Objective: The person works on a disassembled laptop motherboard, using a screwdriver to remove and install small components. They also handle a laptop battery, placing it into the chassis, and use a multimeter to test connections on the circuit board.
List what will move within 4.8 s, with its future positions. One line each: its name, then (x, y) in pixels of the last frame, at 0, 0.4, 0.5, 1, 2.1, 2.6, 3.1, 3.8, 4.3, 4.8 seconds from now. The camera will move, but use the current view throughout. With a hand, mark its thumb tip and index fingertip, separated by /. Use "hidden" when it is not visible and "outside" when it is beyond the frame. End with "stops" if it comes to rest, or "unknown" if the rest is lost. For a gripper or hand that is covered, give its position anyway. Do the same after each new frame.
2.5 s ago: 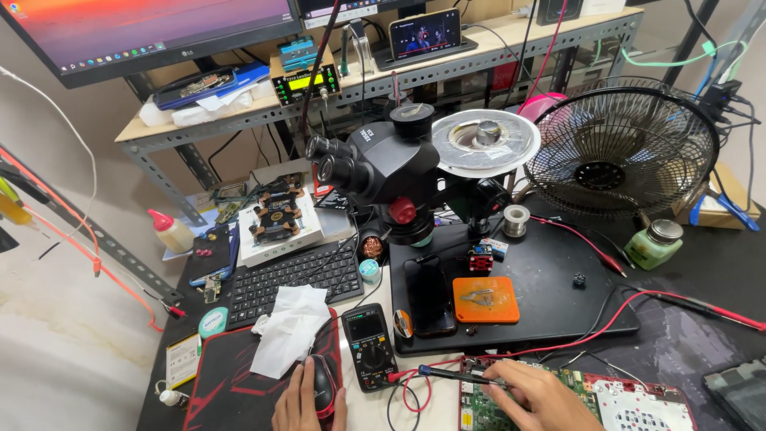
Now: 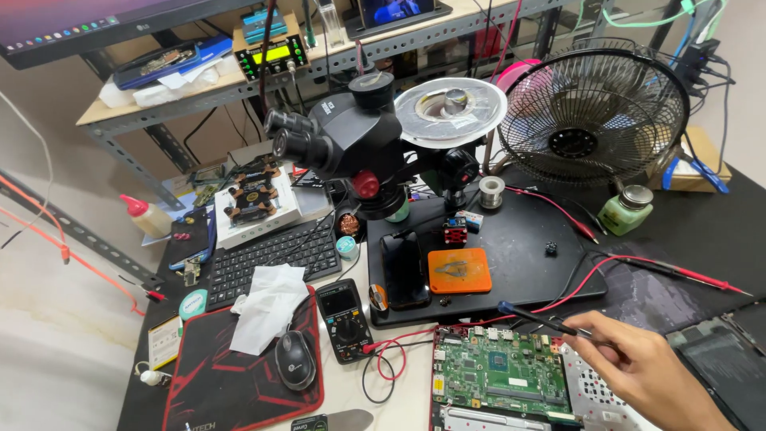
blue-capped black screwdriver: (560, 327) (618, 315) (634, 312) (713, 325) outside stops
right hand: (574, 349)/(573, 333) (617, 341)/(604, 315) (637, 335)/(620, 311) (724, 335)/(706, 331) outside/(653, 417) outside/(594, 425) outside/(592, 427) outside/(596, 428) outside/(595, 428) outside/(589, 428)

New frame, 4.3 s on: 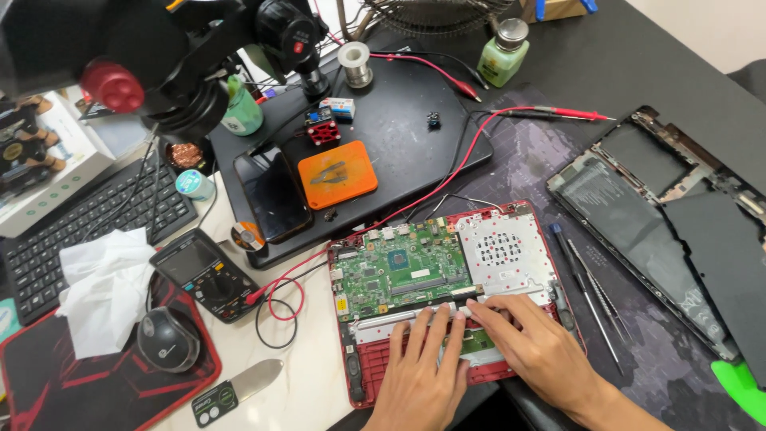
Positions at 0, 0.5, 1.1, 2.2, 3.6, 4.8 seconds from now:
metal tweezers: (597, 289) (597, 289) (597, 289) (409, 299) (369, 348) (369, 327)
left hand: (464, 364)/(455, 315) (390, 341)/(386, 314) (381, 322)/(384, 302) (325, 326)/(328, 317) (319, 333)/(328, 321) (318, 340)/(330, 327)
right hand: (489, 333)/(477, 304) (473, 338)/(470, 308) (586, 290)/(589, 267) (429, 303)/(426, 280) (424, 356)/(373, 325) (418, 342)/(370, 313)

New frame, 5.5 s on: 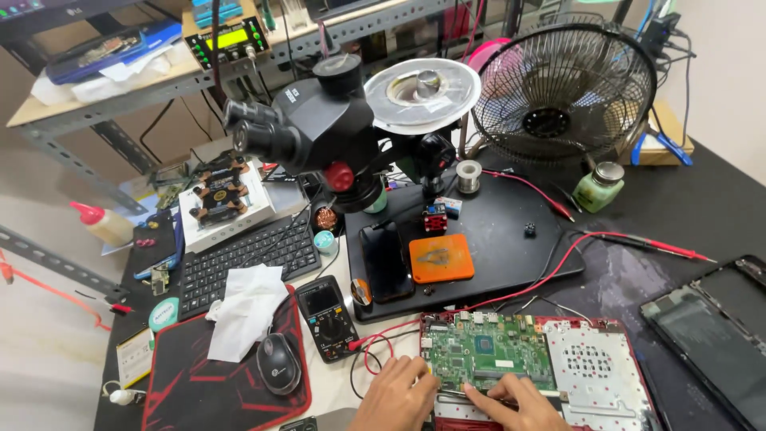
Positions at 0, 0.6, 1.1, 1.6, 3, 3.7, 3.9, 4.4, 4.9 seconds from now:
metal tweezers: (461, 393) hidden hidden hidden (510, 257) (501, 255) stops
flat black laptop battery: (712, 356) (712, 356) (712, 356) (712, 356) (712, 356) (712, 356) (712, 356) (712, 356) (747, 383)
left hand: (433, 392)/(432, 383) (431, 386)/(430, 384) (434, 391)/(430, 387) (435, 391)/(436, 382) (448, 367)/(446, 360) (635, 394)/(628, 375) (696, 370)/(684, 344) (714, 346)/(684, 294) (688, 305)/(676, 297)

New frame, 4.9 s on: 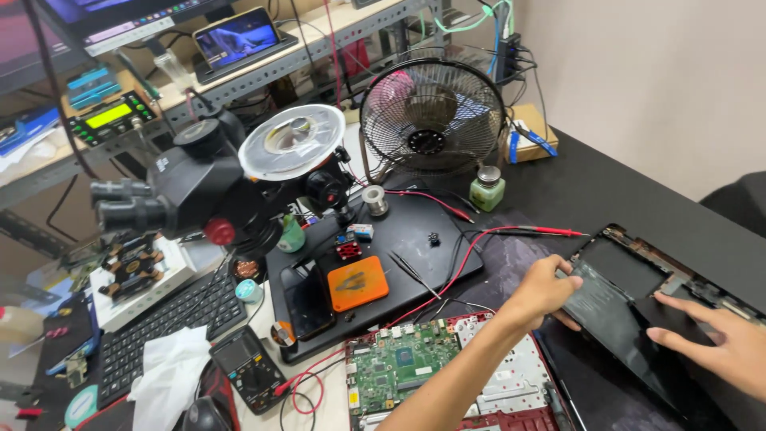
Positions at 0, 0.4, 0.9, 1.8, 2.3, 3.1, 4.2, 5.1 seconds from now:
flat black laptop battery: (628, 338) (581, 310) (515, 303) (537, 300) (467, 290) (437, 343) (465, 423) (457, 427)
left hand: (579, 278)/(572, 273) (496, 254)/(493, 246) (426, 269)/(429, 264) (463, 304)/(469, 302) (436, 294)/(454, 284) (358, 341)/(358, 317) (381, 426)/(376, 408) (380, 427)/(372, 402)
right hand: (656, 336)/(663, 298) (681, 315)/(694, 278) (635, 344)/(643, 293) (465, 351)/(481, 253) (478, 350)/(488, 259) (502, 350)/(493, 285) (535, 403)/(521, 370) (526, 407)/(513, 373)

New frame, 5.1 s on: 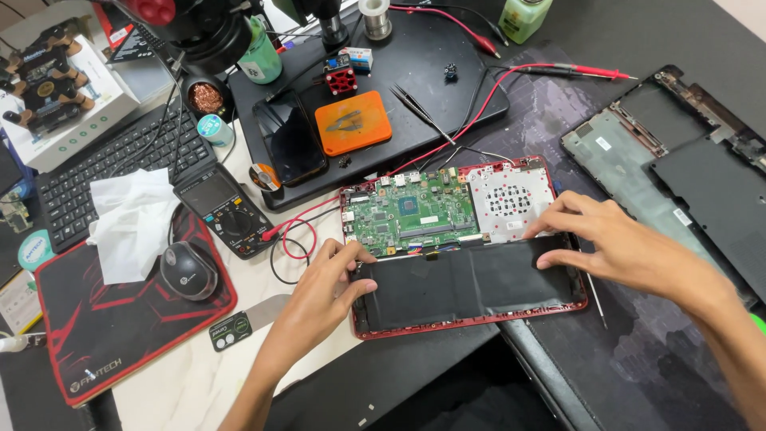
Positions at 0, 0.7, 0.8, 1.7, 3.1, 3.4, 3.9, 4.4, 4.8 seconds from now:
blue-capped black screwdriver: (591, 287) (591, 287) (591, 287) (591, 287) (500, 111) (523, 136) (512, 138) (517, 134) (520, 139)
flat black laptop battery: (464, 285) (482, 168) stops
small dark metal bracket: (345, 163) (345, 163) (345, 163) (345, 163) hidden hidden (426, 130) (455, 143) (456, 142)
left hand: (377, 285)/(368, 261) (370, 283)/(352, 225) (370, 280)/(351, 222) (368, 266)/(356, 226) (340, 178)/(330, 173) (346, 161)/(340, 161) (417, 141)/(430, 132) (442, 152)/(451, 143) (448, 158)/(452, 140)
right hand: (534, 267)/(523, 235) (568, 232)/(559, 198) (573, 224)/(559, 198) (569, 205)/(551, 181) (516, 104)/(509, 85) (515, 126)/(508, 109) (501, 138)/(484, 124) (471, 163)/(462, 165) (470, 170)/(466, 164)

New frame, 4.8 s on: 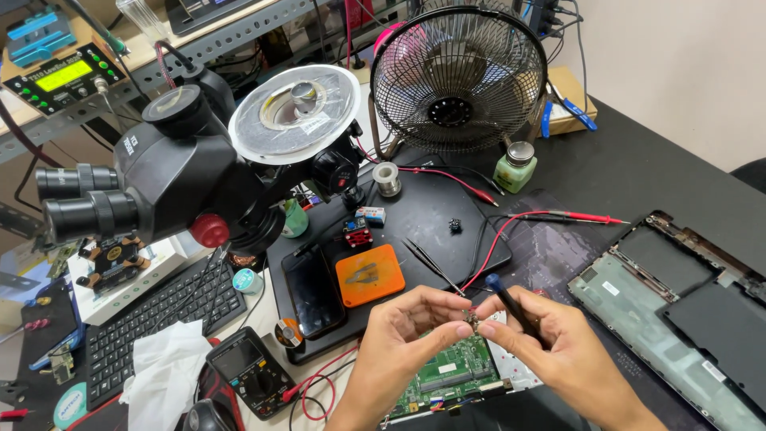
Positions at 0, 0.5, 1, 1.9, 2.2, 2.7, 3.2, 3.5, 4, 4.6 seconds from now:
blue-capped black screwdriver: (530, 329) (533, 327) (536, 332) (528, 346) (511, 341) (510, 336) (557, 348) (556, 347) (551, 343) (533, 328)
small dark metal bracket: (472, 318) (475, 316) (477, 317) (481, 328) (459, 318) (468, 321) (472, 338) (482, 344) (480, 340) (469, 341)
left hand: (466, 329)/(468, 307) (465, 333)/(467, 315) (472, 344)/(466, 316) (458, 345)/(469, 322) (448, 334)/(447, 313) (452, 336)/(449, 321) (452, 341)/(460, 340) (458, 348)/(468, 348) (467, 353)/(470, 343) (463, 352)/(456, 344)
right hand: (488, 331)/(483, 320) (493, 329)/(489, 322) (494, 328)/(492, 320) (495, 327)/(486, 337) (476, 316)/(478, 327) (483, 306)/(497, 330) (508, 364)/(505, 332) (509, 356)/(509, 338) (504, 349)/(503, 333) (481, 347)/(482, 333)

